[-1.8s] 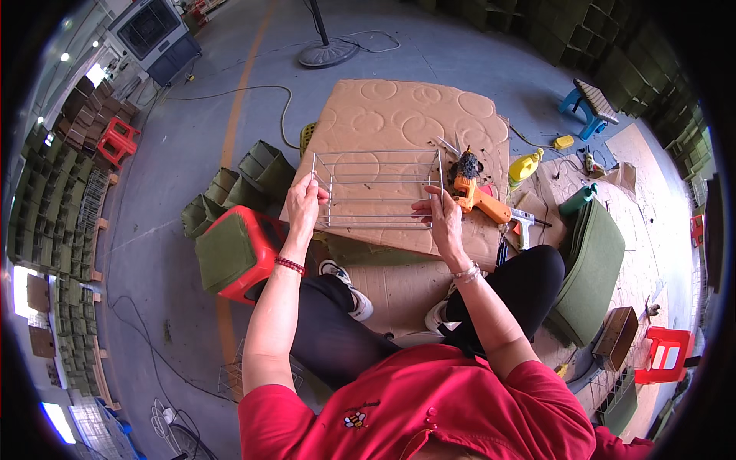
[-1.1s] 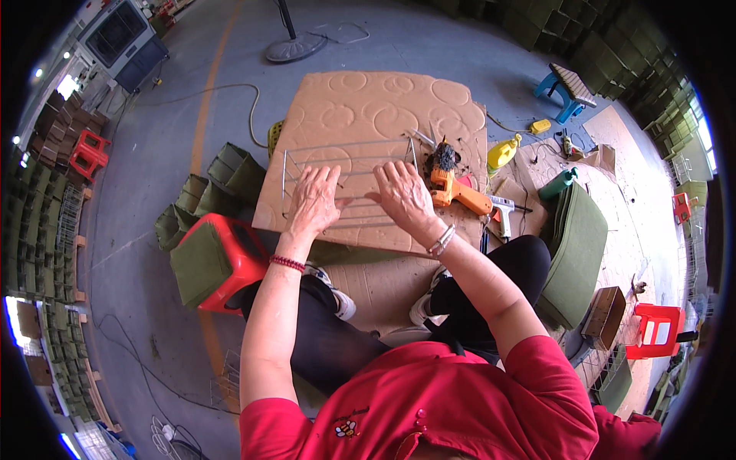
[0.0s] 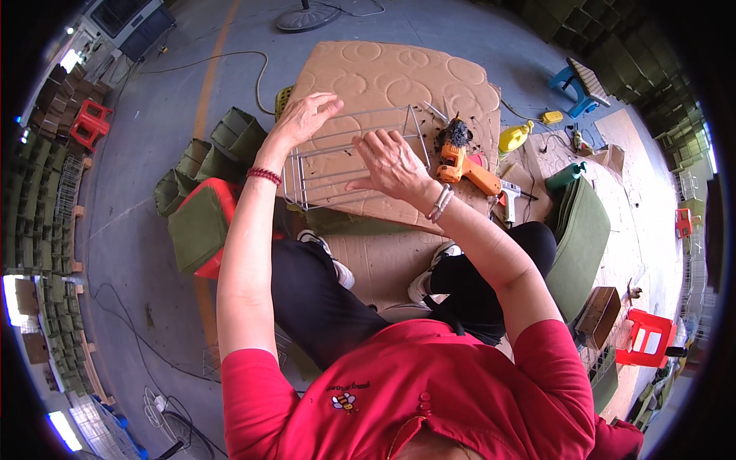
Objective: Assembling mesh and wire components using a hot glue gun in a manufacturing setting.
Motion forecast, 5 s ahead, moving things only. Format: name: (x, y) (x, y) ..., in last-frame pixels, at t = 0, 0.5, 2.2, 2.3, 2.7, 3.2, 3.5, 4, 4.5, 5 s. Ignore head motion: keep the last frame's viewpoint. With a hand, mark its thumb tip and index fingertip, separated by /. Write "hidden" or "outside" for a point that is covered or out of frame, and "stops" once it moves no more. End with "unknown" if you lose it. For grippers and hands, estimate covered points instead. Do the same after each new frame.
metal wire basket frame: (348, 158) (348, 152) (357, 144) stops
green mesh sheet: hidden hidden (577, 250) (578, 251) (576, 248) (586, 249) (590, 247) (568, 273) (587, 255) (597, 156)
left hand: (346, 108)/(335, 99) (350, 135)/(341, 120) (238, 128)/(236, 121) (234, 134)/(230, 128) (215, 132)/(215, 129) (200, 141)/(207, 135) (210, 135)/(218, 128) (208, 133)/(215, 125) (267, 126)/(275, 108) (553, 243)/(555, 228)
right hand: (351, 187)/(361, 142) (347, 166)/(362, 131) (535, 271)/(550, 279) (535, 273)/(550, 279) (584, 294)/(583, 291) (629, 253)/(623, 256) (611, 250)/(610, 247) (560, 256)/(561, 255) (575, 245)/(572, 239) (631, 78)/(622, 69)

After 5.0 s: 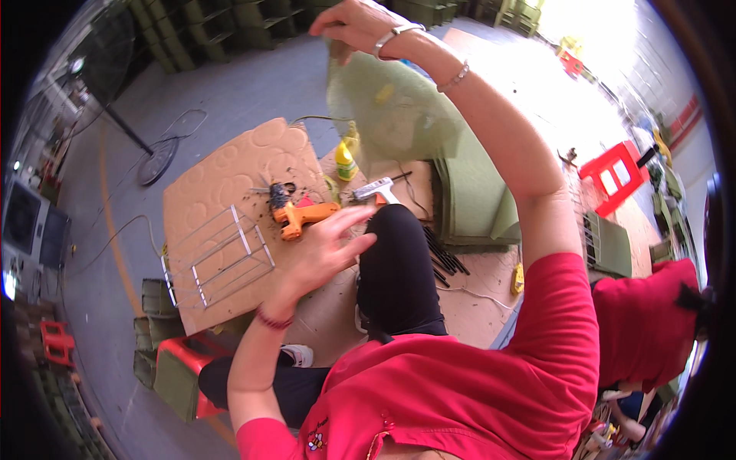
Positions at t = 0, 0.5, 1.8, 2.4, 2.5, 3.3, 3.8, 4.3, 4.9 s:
green mesh sheet: (391, 109) (334, 109) (210, 254) (217, 267) (217, 262) (137, 218) (193, 230) (224, 222) (207, 240)
left hand: (369, 231)/(370, 214) (268, 214)/(265, 199) (171, 269)/(172, 277) (165, 269)/(165, 276) (155, 265)/(158, 269) (25, 274)/(23, 248) (135, 227)/(137, 220) (169, 212)/(166, 221) (174, 274)/(179, 273)
right hand: (325, 31)/(320, 30) outside (241, 174)/(247, 169) (265, 234)/(268, 233) (259, 225)/(261, 223) (129, 40)/(113, 10) (187, 155)/(202, 117) (224, 163)/(239, 136) (259, 238)/(267, 237)

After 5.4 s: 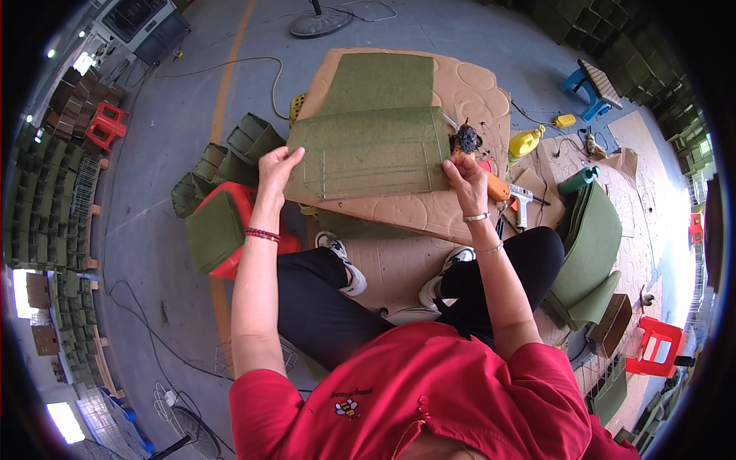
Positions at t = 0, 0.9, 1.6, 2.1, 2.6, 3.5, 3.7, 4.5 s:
green mesh sheet: (370, 129) (371, 125) (372, 125) (373, 124) (371, 123) (371, 123) (369, 108) (364, 112)
orange hot glue gun: (469, 159) (469, 159) (465, 166) (507, 136) (543, 206) (412, 265) (385, 243) (353, 226)
left hand: (302, 150)/(304, 153) (301, 162)/(297, 167) unknown
right hand: (445, 163)/(446, 164) (440, 172)/(444, 172) (477, 188)/(490, 167) (496, 165)/(506, 159) (520, 223)/(524, 201) (403, 291)/(403, 270) (377, 271)/(378, 250) (346, 252)/(349, 234)

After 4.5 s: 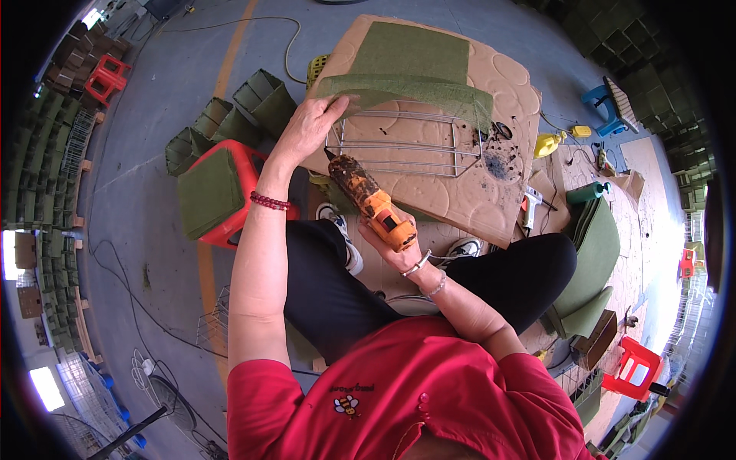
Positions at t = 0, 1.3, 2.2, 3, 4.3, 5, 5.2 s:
orange hot glue gun: (375, 204) (398, 203) (411, 204) (423, 205) (435, 208) stops
left hand: (348, 96)/(341, 109) (345, 94)/(339, 110) (342, 92)/(339, 104) (341, 92)/(342, 97) stops
right hand: (361, 231)/(366, 212) (377, 231)/(384, 223) (390, 230)/(398, 224) (401, 232)/(407, 229) (410, 234)/(416, 227) stops

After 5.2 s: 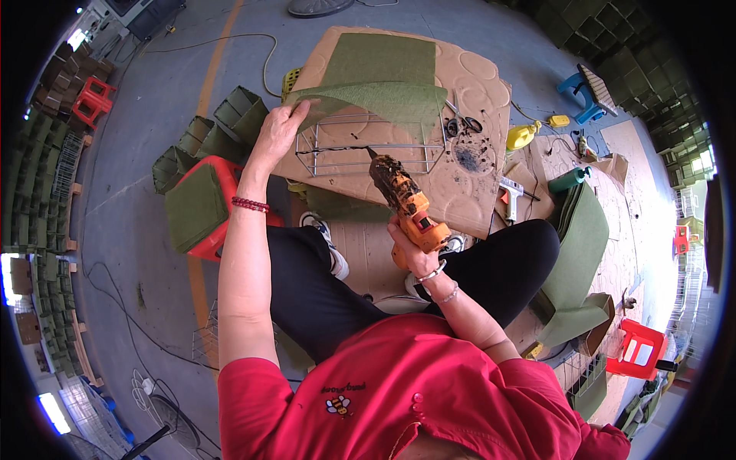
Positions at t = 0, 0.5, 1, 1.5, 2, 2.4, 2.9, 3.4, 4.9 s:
orange hot glue gun: (409, 204) (420, 202) (423, 205) (425, 204) (432, 206) (437, 206) (432, 205) (447, 208) (444, 207)
right hand: (388, 230)/(393, 224) (398, 227)/(403, 222) (400, 230)/(405, 223) (401, 229)/(407, 223) (408, 231)/(414, 224) (412, 229)/(417, 222) (407, 229)/(413, 223) (421, 229)/(426, 222) (419, 229)/(425, 222)

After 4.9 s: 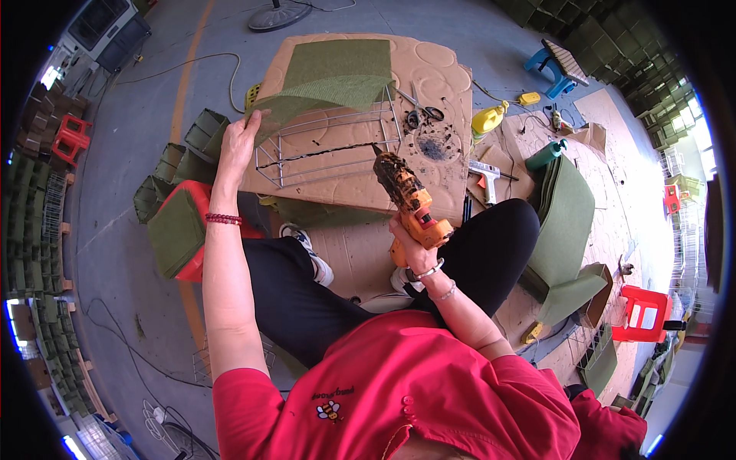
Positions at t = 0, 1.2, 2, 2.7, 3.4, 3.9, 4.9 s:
orange hot glue gun: (413, 200) (436, 198) (434, 201) (439, 201) (349, 208) (312, 206) (319, 206)
right hand: (390, 225)/(396, 218) (410, 220)/(416, 214) (409, 222)/(415, 218) (412, 222)/(417, 218) (337, 236)/(343, 226) (303, 233)/(310, 221) (310, 235)/(316, 224)

